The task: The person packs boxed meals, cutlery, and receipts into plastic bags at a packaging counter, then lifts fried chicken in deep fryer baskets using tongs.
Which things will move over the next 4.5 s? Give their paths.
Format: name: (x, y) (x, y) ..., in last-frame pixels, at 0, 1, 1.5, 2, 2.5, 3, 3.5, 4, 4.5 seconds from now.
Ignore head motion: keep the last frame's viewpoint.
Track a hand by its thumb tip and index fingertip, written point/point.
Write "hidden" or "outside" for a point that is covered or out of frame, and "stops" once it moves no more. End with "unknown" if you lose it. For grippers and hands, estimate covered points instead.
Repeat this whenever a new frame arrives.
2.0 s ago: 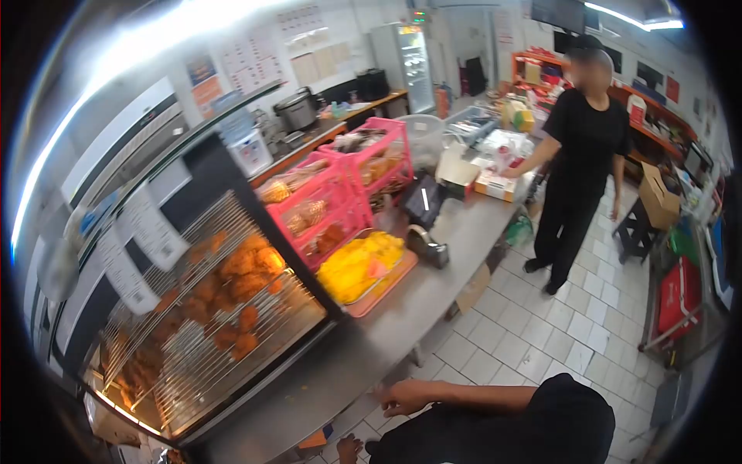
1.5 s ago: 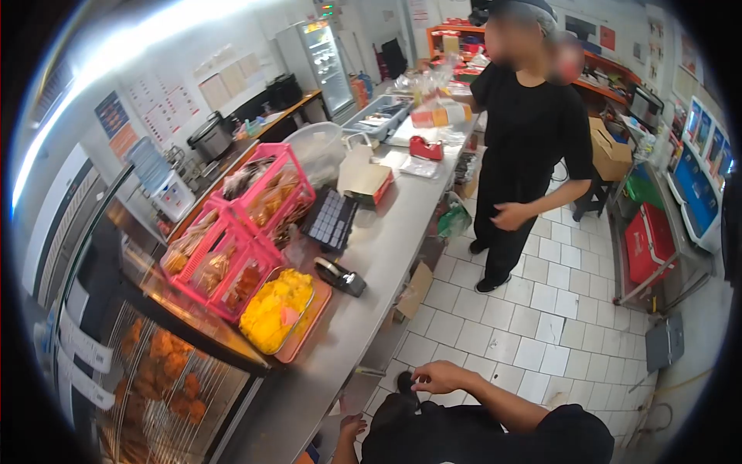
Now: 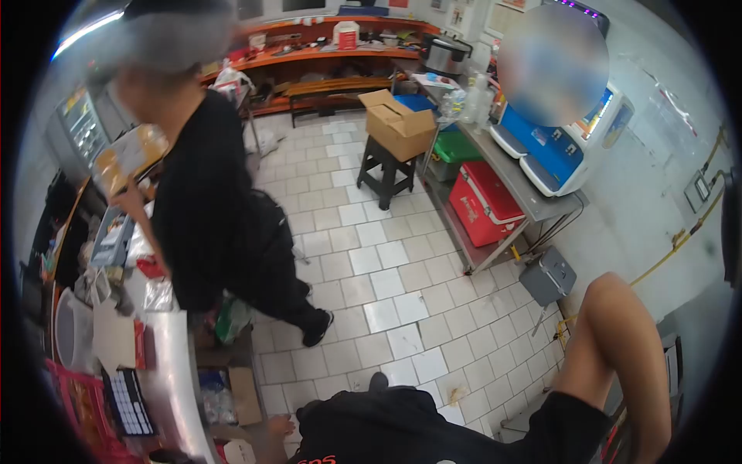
left hand: (292, 422)/(290, 421) (367, 206)/(367, 212) (379, 214)/(381, 216) (413, 187)/(414, 191) (409, 188)/(410, 194) (409, 180)/(410, 185) (409, 185)/(409, 190) (408, 186)/(409, 192) (380, 248)/(383, 255)

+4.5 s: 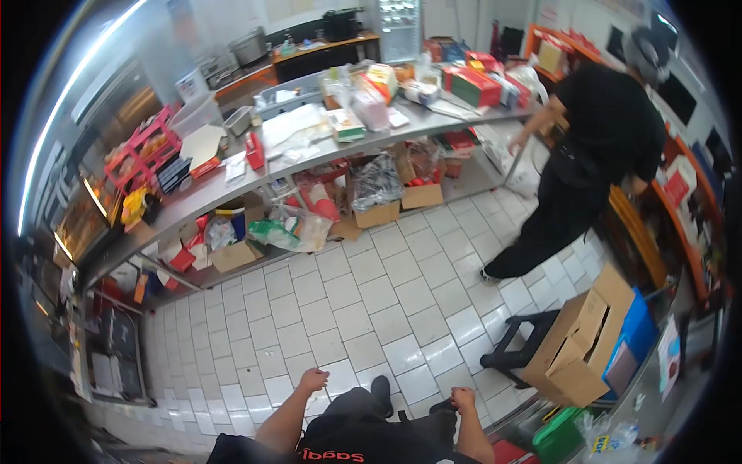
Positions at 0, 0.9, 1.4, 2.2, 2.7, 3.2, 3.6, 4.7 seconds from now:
left hand: (330, 373)/(326, 377) (314, 374)/(318, 379) (302, 354)/(308, 362) (258, 328)/(258, 335) (223, 322)/(229, 327) (170, 353)/(178, 357) (152, 362)/(160, 363) unknown
right hand: (452, 389)/(453, 390) (406, 282)/(411, 283) (330, 262)/(336, 262) (273, 239)/(277, 238) (209, 259)/(215, 258) (163, 281)/(166, 280) (149, 300)/(152, 299) (112, 436)/(115, 437)

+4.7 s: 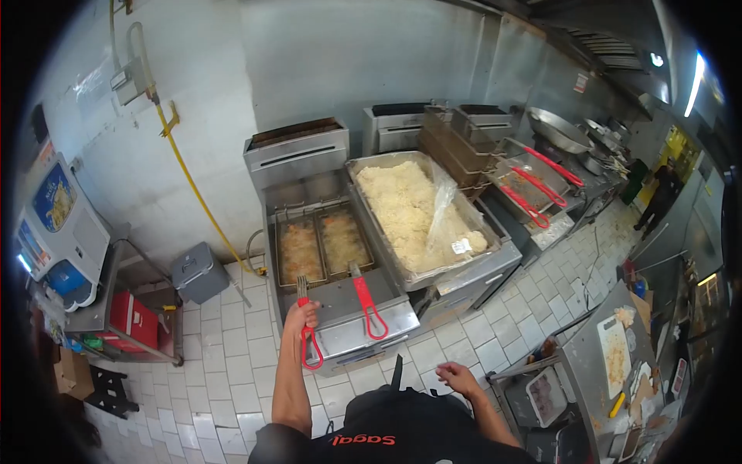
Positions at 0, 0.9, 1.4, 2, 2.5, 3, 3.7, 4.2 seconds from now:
wire fryer basket with red handle: (299, 252) (286, 219) (291, 217) (291, 203) (301, 201) (345, 212) hidden hidden
wire fryer basket with red handle: (343, 242) (340, 240) (338, 214) (336, 196) (352, 185) (409, 201) hidden hidden
left hand: (316, 300)/(307, 303) (279, 255)/(280, 263) (272, 255)/(281, 264) (274, 257)/(284, 263) (274, 256)/(290, 261) (310, 288)/(331, 280) (528, 334)/(520, 338) (544, 315)/(542, 318)
right hand: (437, 372)/(437, 369) (349, 296)/(354, 294) (365, 311)/(371, 301) (366, 283)/(369, 273) (348, 263)/(353, 264) (411, 305)/(404, 315) (590, 353)/(583, 358) (595, 341)/(588, 345)

